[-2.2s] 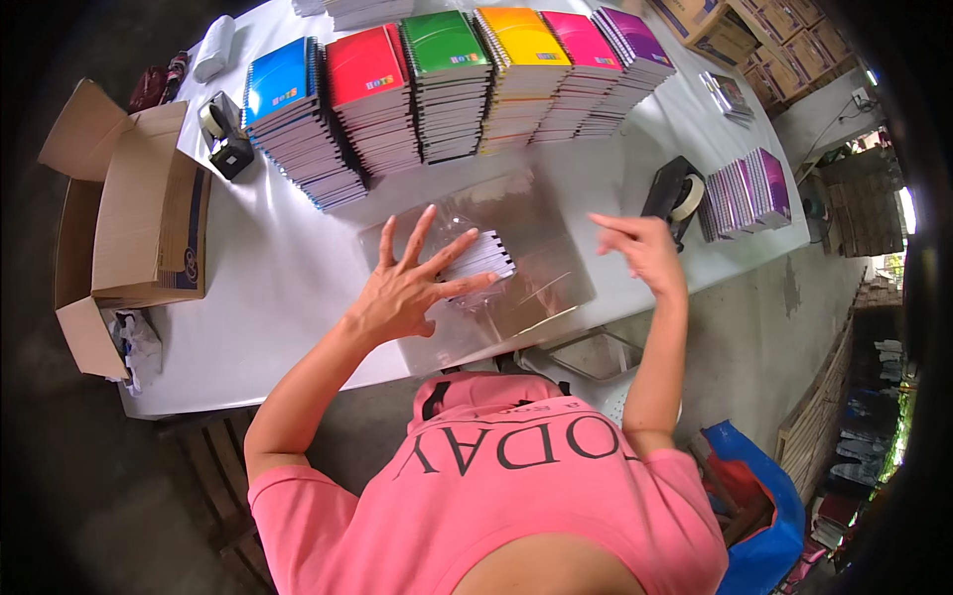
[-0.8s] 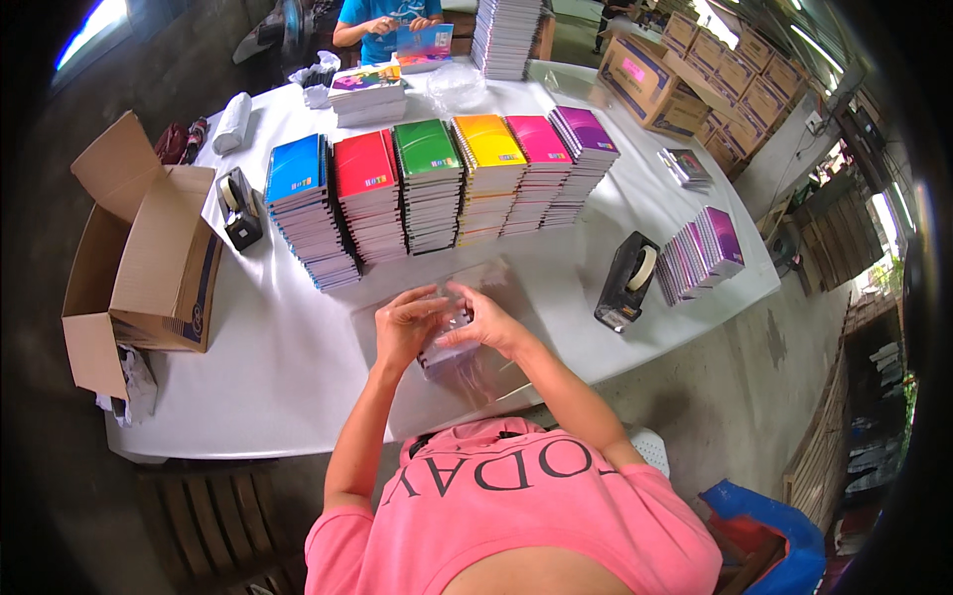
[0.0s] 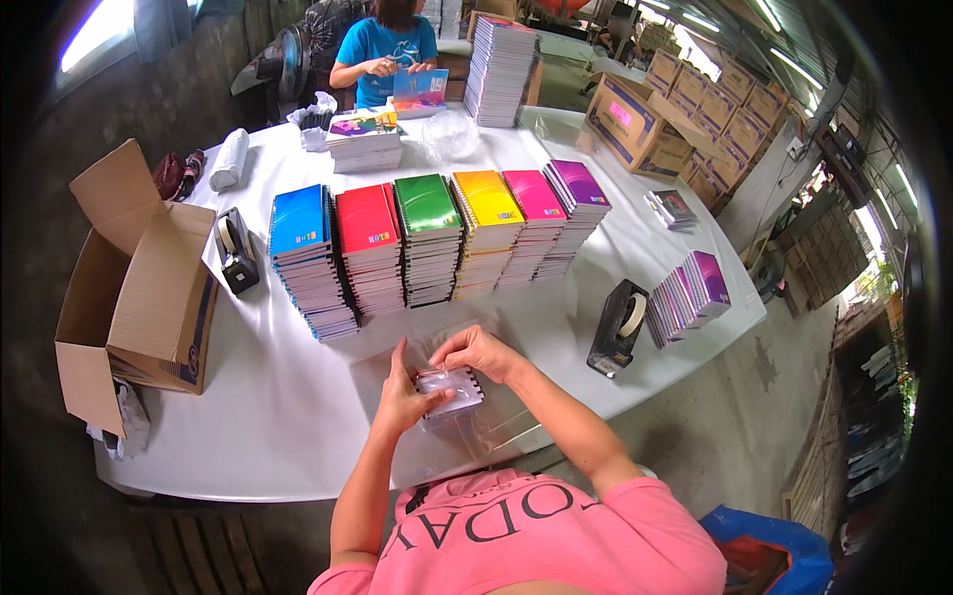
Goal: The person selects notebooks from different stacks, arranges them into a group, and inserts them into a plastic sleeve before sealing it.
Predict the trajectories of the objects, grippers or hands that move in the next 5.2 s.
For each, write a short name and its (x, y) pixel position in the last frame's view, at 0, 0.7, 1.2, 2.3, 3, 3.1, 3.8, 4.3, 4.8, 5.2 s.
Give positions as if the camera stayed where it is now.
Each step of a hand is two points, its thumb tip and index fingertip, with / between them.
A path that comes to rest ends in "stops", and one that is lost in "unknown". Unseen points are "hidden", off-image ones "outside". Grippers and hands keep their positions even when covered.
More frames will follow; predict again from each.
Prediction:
plastic-wrapped notebook pack with purple cover: (448, 393) (455, 402) (450, 397) (455, 400) (454, 400) (455, 399) (460, 407) (497, 386) (742, 261) (712, 274)
left hand: (453, 395)/(401, 342) (447, 374)/(432, 379) (442, 385)/(439, 379) (442, 419)/(450, 399) (443, 428)/(456, 405) (442, 428)/(450, 395) (441, 430)/(452, 399) (503, 423)/(550, 411) (603, 369)/(620, 320) (463, 433)/(435, 400)
right hand: (445, 366)/(435, 363) (454, 396)/(453, 382) (450, 385)/(451, 373) (631, 335)/(622, 347) (606, 382)/(609, 381) (552, 386)/(547, 390) (454, 418)/(460, 444) (559, 390)/(534, 387) (760, 274)/(752, 255) (747, 277)/(737, 266)

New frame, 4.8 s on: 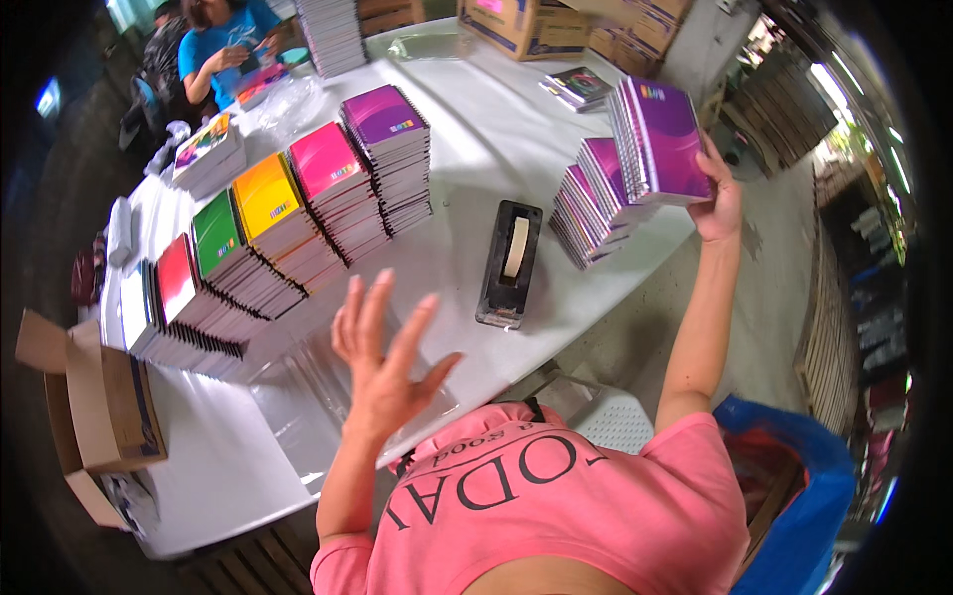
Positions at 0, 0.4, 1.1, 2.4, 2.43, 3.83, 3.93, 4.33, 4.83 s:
plastic-wrapped notebook pack with purple cover: (660, 141) (633, 164) stops
bunch of spiral notebooks with blue cover: (137, 302) (137, 302) (137, 302) (144, 398) (144, 402) (177, 389) (178, 383) (195, 373) (205, 378)
red spiral notebooks: (176, 277) (176, 277) (176, 277) (176, 277) (175, 274) (170, 416) (171, 410) (184, 402) (189, 410)
left hand: (450, 356)/(433, 301) (342, 442)/(297, 422) (210, 482)/(179, 468) (135, 427)/(137, 387) (134, 429)/(136, 389) (173, 421)/(175, 386) (174, 416)/(177, 382) (187, 405)/(193, 371) (195, 408)/(201, 372)
right hand: (696, 156)/(681, 128) (683, 158)/(668, 144) (167, 323)/(143, 288) (225, 309)/(181, 265) (228, 299)/(186, 266) (269, 270)/(215, 235) (262, 254)/(215, 232) (264, 257)/(219, 245) (270, 257)/(215, 243)

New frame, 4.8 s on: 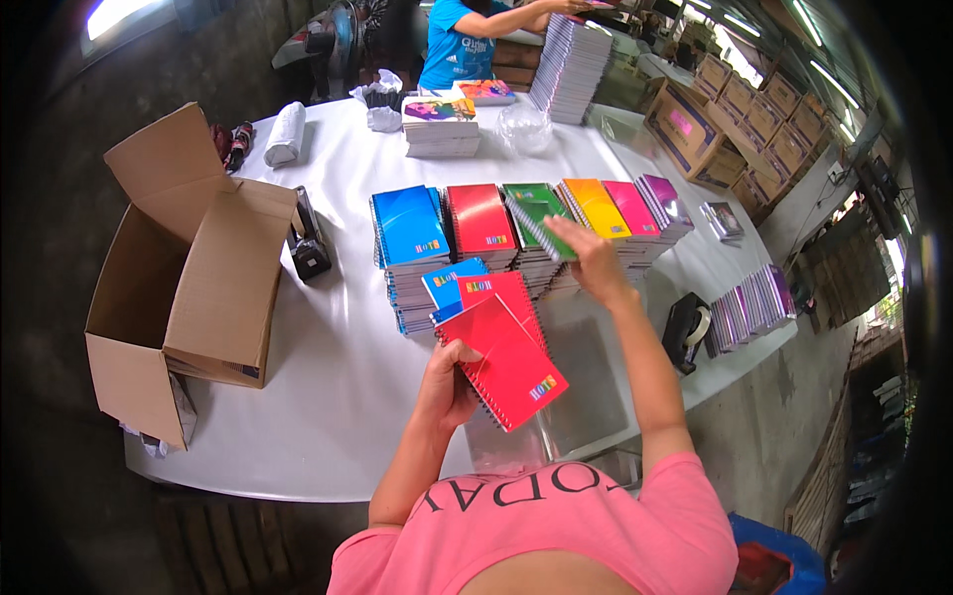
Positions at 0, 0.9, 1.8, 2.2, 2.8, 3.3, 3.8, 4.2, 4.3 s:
bunch of spiral notebooks with blue cover: (479, 327) (500, 342) (527, 336) (525, 337) (536, 353) (546, 347) stops
red spiral notebooks: (500, 351) (531, 324) (547, 325) (545, 325) (556, 336) (576, 326) stops
green spiral notebooks: (542, 223) (519, 365) (546, 352) (545, 352) (552, 368) (563, 361) stops
yellow spiral notebooks: (596, 208) (590, 212) (593, 218) (615, 186) (563, 367) (563, 354) stops
purple spiral notebooks: (664, 201) (664, 201) (664, 201) (664, 201) (664, 201) (664, 201) (667, 205) (675, 201) (695, 182)
left hand: (477, 352)/(484, 319) (477, 354)/(497, 320) (506, 344)/(527, 317) (511, 340)/(531, 313) (519, 340)/(537, 318) (539, 354)/(549, 326) unknown
right hand: (574, 256)/(548, 218) (594, 257)/(579, 204) (613, 240)/(597, 217) (627, 206)/(628, 194) (595, 392)/(585, 373) (664, 259)/(667, 195) (669, 239)/(663, 200) (679, 222)/(676, 195) (690, 201)/(695, 185)

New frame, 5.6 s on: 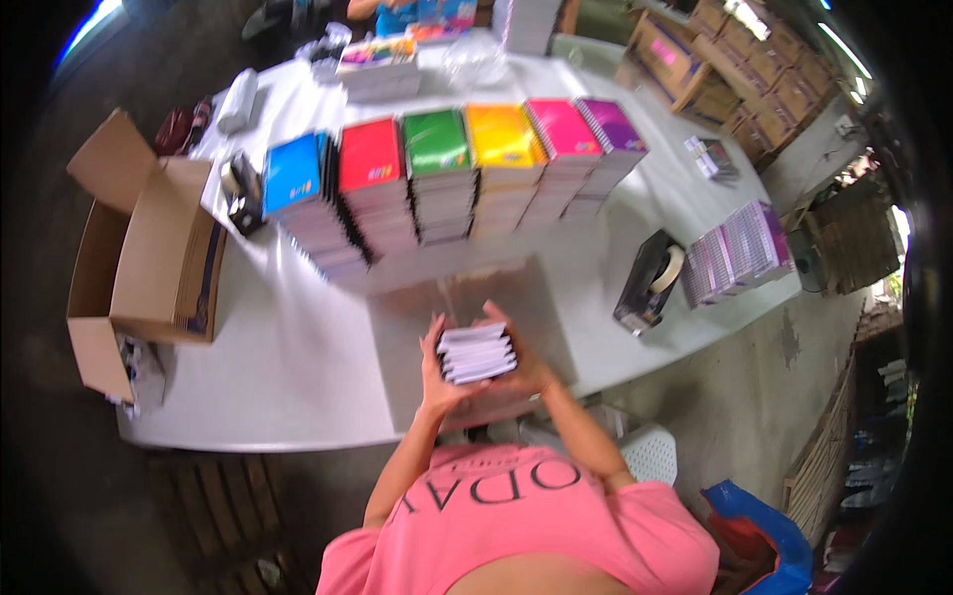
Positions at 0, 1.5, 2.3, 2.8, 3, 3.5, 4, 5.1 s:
bunch of spiral notebooks with blue cover: (476, 354) (470, 334) (470, 330) (480, 319) (460, 317) (465, 326) stops
clear plastic wrapping sheet: (474, 342) (474, 342) (474, 342) (457, 348) (456, 349) (455, 351) (469, 343) (472, 337)
left hand: (489, 381)/(435, 318) (483, 353)/(446, 321) (438, 358)/(415, 323) (420, 369)/(395, 323) (423, 375)/(397, 324) (414, 376)/(394, 324) (452, 359)/(432, 301) (465, 352)/(461, 318)
right hand: (485, 385)/(496, 304) (482, 360)/(479, 315) (483, 332)/(473, 325) (492, 320)/(484, 316) (473, 316)/(467, 311) (477, 326)/(470, 317) (469, 332)/(464, 323) (498, 332)/(532, 307)

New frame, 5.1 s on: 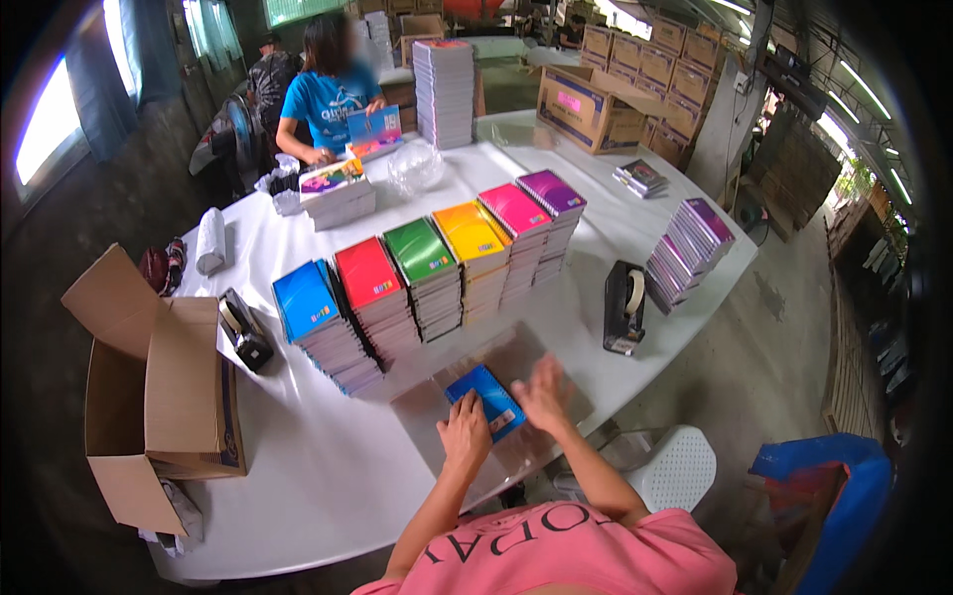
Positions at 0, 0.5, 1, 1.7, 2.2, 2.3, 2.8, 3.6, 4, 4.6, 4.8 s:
left hand: (489, 423)/(476, 396) (486, 421)/(483, 384) (495, 421)/(504, 400) (490, 424)/(494, 396) (490, 431)/(496, 404) (492, 431)/(495, 405) (490, 427)/(483, 396) (512, 425)/(471, 385) (485, 415)/(467, 387) stops
right hand: (510, 399)/(531, 368) (531, 394)/(540, 378) (508, 392)/(508, 377) (474, 326)/(459, 312) (480, 338)/(463, 334) (488, 353)/(460, 345) (498, 398)/(493, 397) (497, 402)/(460, 389) (497, 399)/(445, 371) (639, 312)/(636, 322) (639, 331)/(636, 328)

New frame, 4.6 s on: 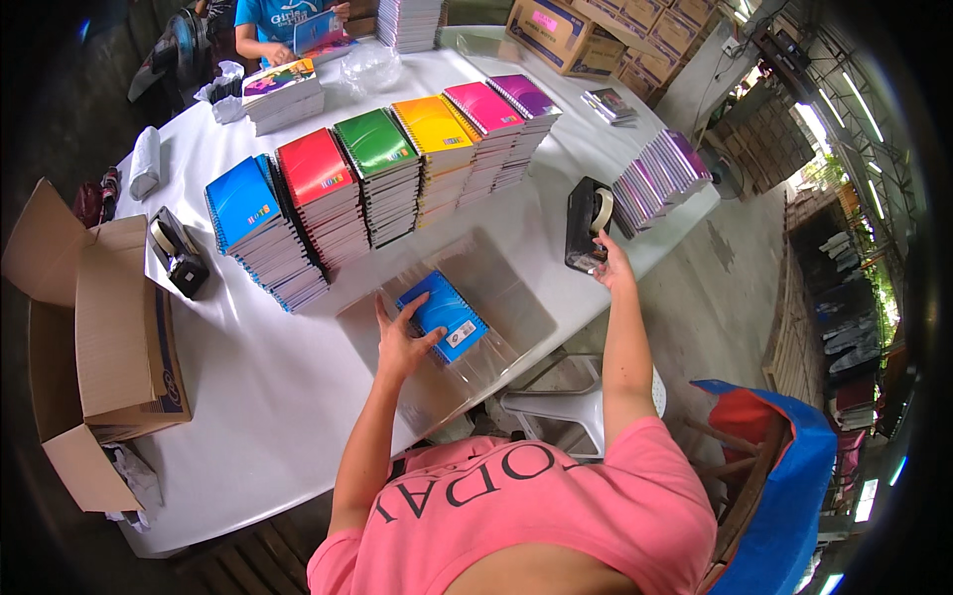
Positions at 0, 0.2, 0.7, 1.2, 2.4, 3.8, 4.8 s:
bunch of spiral notebooks with blue cover: (442, 315) (439, 317) (443, 315) (448, 313) (432, 334) stops
clear plastic wrapping sheet: (450, 324) (445, 325) (449, 323) (456, 322) (434, 341) (439, 345) (435, 336)
left hand: (441, 333)/(420, 295) (440, 333)/(417, 296) (445, 332)/(419, 293) (446, 330)/(395, 296) (418, 383)/(430, 339) (410, 402)/(446, 341) (430, 330)/(424, 320)
right hand: (601, 230)/(595, 240) (600, 249)/(597, 246) (442, 316)/(423, 256) (455, 304)/(463, 263) (456, 367)/(450, 317) (587, 262)/(591, 259) (449, 335)/(439, 319)

